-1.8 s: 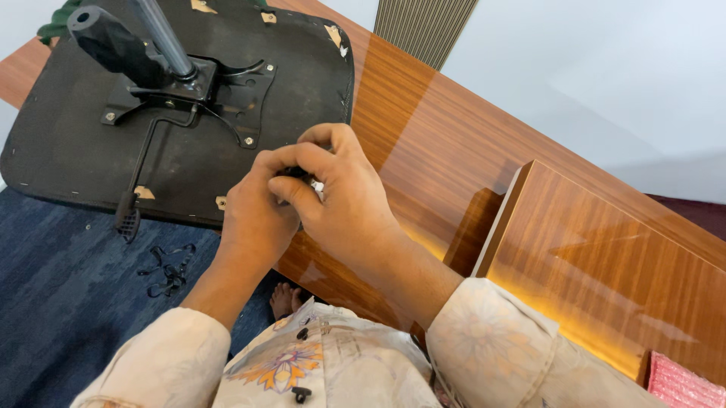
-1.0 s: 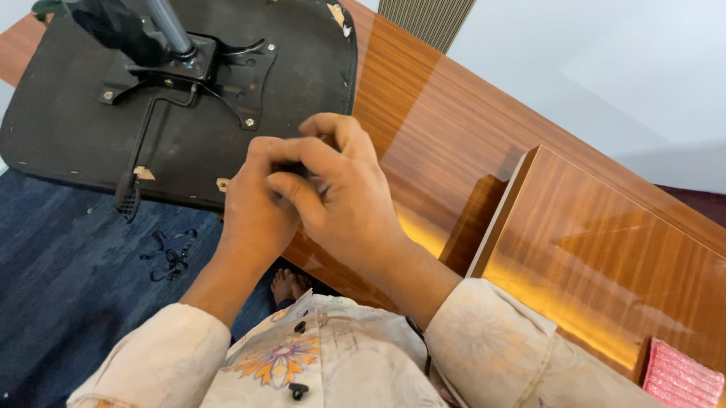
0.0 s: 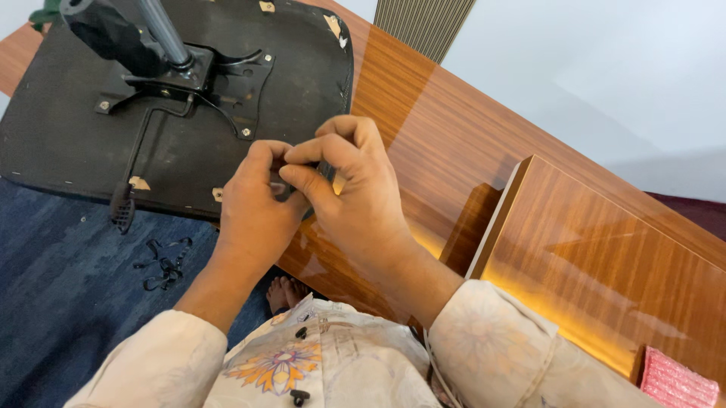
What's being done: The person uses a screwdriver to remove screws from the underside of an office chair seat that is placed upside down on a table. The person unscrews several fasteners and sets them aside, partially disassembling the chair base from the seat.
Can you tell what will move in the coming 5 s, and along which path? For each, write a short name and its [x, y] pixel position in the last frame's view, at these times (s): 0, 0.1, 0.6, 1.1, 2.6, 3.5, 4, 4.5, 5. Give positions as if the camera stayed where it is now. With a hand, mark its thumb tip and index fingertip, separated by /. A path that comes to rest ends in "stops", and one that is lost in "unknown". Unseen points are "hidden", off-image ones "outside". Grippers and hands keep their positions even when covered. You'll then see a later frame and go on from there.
black-handled screwdriver: [318, 170] [313, 166] [310, 159] [296, 155] [289, 157] [292, 153] [293, 150] [308, 144] [287, 156]
left hand: [313, 183]/[295, 155] [317, 183]/[301, 150] [315, 181]/[298, 146] [309, 178]/[294, 145] [311, 185]/[292, 152] [306, 175]/[293, 153] [307, 176]/[293, 153] [307, 183]/[295, 152] [302, 187]/[286, 170]
right hand: [290, 177]/[295, 157] [294, 175]/[296, 158] [294, 166]/[289, 148] [302, 164]/[292, 142] [288, 168]/[285, 144] [297, 161]/[281, 135] [302, 158]/[292, 130] [314, 158]/[310, 128] [286, 163]/[271, 140]

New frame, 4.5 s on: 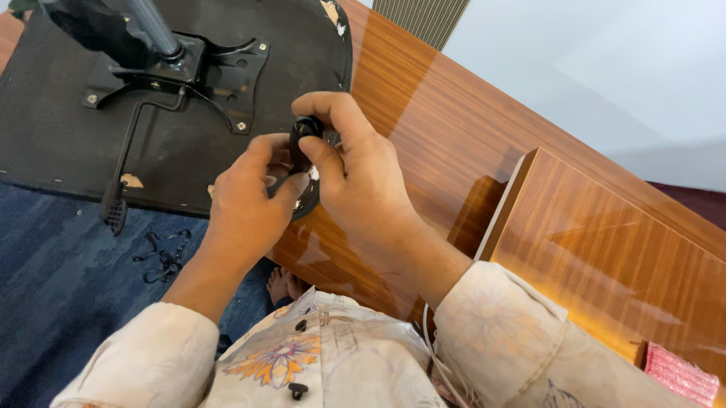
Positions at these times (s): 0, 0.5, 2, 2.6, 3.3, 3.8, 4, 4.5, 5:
black-handled screwdriver: [304, 138] [283, 150] [289, 146] [297, 150] [298, 148] [309, 146] [319, 152] [309, 149] [284, 147]
left hand: [304, 177]/[292, 147] [300, 182]/[283, 164] [310, 183]/[283, 170] [312, 184]/[286, 170] [307, 168]/[292, 153] [314, 178]/[302, 159] [319, 182]/[300, 166] [321, 190]/[284, 176] [301, 182]/[285, 164]
right hand: [311, 152]/[307, 122] [282, 157]/[266, 134] [291, 156]/[282, 122] [298, 159]/[295, 122] [304, 156]/[291, 125] [302, 149]/[293, 114] [294, 154]/[302, 124] [290, 158]/[310, 131] [289, 155]/[276, 118]

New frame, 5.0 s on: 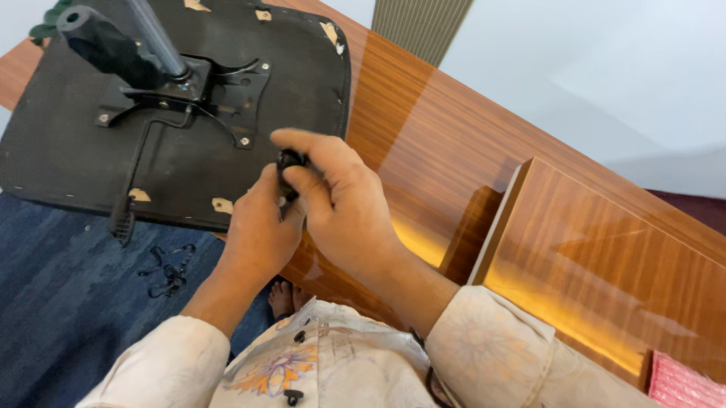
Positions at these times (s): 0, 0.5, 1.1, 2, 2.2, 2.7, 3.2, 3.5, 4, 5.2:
black-handled screwdriver: [289, 165] [281, 180] [292, 176] [320, 165] [310, 174] [306, 169] [284, 178] [290, 186] [299, 182] [293, 184]
left hand: [306, 198]/[291, 181] [307, 199]/[292, 168] [308, 199]/[296, 162] [315, 199]/[306, 177] [316, 201]/[304, 186] [310, 205]/[300, 184] [303, 203]/[295, 184] [295, 206]/[291, 190] [299, 197]/[291, 173] [299, 202]/[293, 173]
right hand: [294, 174]/[282, 139] [275, 185]/[263, 164] [299, 179]/[282, 162] [320, 179]/[320, 147] [314, 182]/[303, 153] [310, 178]/[298, 155] [283, 187]/[263, 165] [273, 200]/[265, 175] [278, 194]/[272, 166] [276, 197]/[272, 171]

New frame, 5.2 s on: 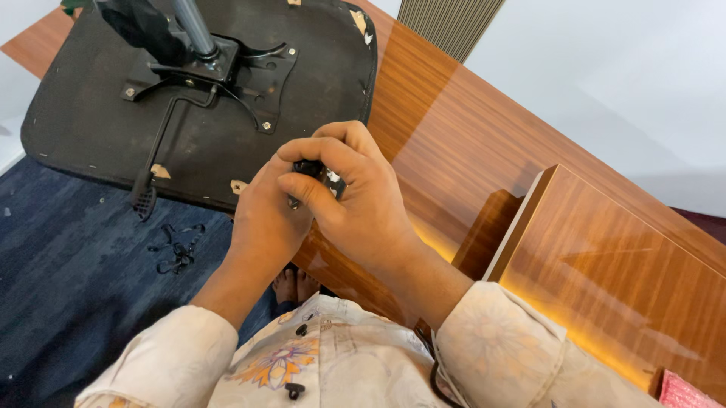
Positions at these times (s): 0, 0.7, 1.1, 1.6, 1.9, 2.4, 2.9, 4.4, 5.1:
black-handled screwdriver: [306, 170] [314, 182] [287, 181] [296, 178] [302, 165] [302, 161] [298, 155] [308, 155] [304, 167]
left hand: [310, 189]/[305, 159] [323, 195]/[321, 175] [310, 188]/[291, 176] [305, 187]/[301, 165] [309, 184]/[301, 162] [309, 188]/[301, 158] [304, 178]/[293, 155] [318, 183]/[303, 156] [314, 179]/[300, 154]
right hand: [289, 183]/[287, 155] [292, 184]/[285, 158] [278, 213]/[280, 159] [281, 190]/[275, 160] [301, 174]/[287, 148] [291, 171]/[286, 143] [300, 165]/[287, 139] [316, 165]/[299, 142] [289, 178]/[289, 152]

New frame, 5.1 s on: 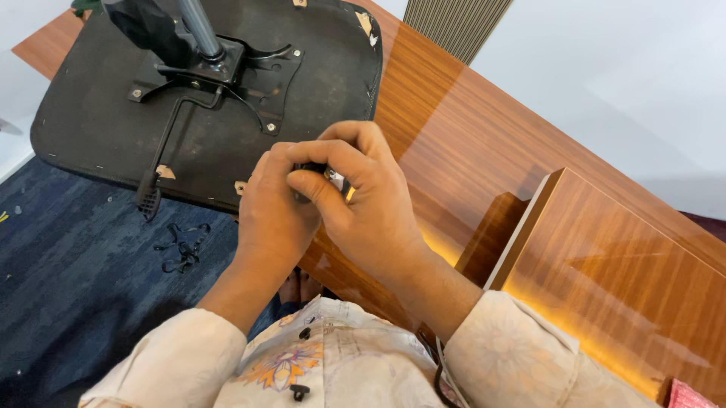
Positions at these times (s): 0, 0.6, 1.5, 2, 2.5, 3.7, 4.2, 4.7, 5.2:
black-handled screwdriver: [312, 169] [324, 170] [325, 172] [320, 164] [315, 173] [318, 161] [321, 191] [323, 216] [347, 228]
left hand: [322, 181]/[308, 156] [326, 186]/[313, 153] [320, 189]/[312, 168] [333, 200]/[315, 178] [320, 192]/[312, 169] [330, 199]/[322, 178] [324, 204]/[325, 191] [344, 231]/[343, 218] [309, 217]/[320, 200]
right hand: [298, 180]/[298, 154] [301, 173]/[297, 154] [303, 181]/[304, 155] [303, 179]/[304, 147] [294, 184]/[293, 160] [320, 176]/[307, 140] [299, 218]/[278, 204] [311, 236]/[309, 202] [321, 243]/[327, 213]

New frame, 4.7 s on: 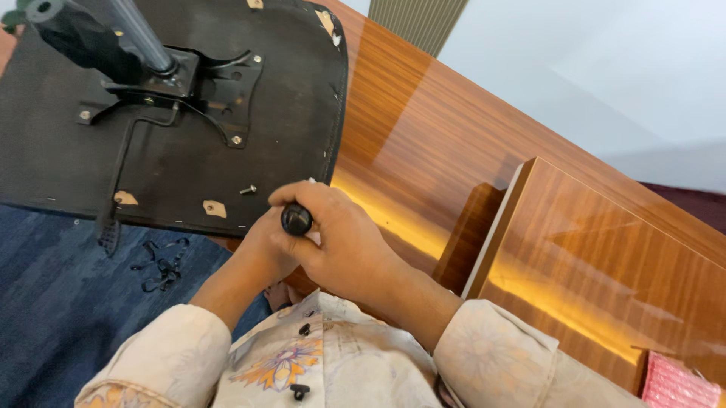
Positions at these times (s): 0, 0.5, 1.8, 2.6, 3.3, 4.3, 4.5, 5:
black-handled screwdriver: [296, 219] [319, 228] [328, 234] [321, 231] [327, 219] [328, 221] [345, 207] [354, 200]
small silver screw: hidden [286, 217] [226, 175] [226, 175] [226, 175] [226, 175] [226, 175] hidden
left hand: [321, 232]/[319, 220] [285, 221]/[295, 203] [266, 255]/[258, 199] [231, 257]/[261, 203] [234, 253]/[260, 202] [256, 248]/[254, 197] [254, 239]/[250, 199] [260, 215]/[251, 163]
right hand: [282, 240]/[278, 206] [294, 246]/[297, 215] [299, 246]/[304, 217] [294, 246]/[299, 216] [295, 234]/[308, 204] [296, 231]/[306, 202] [311, 215]/[319, 197] [314, 205]/[323, 187]

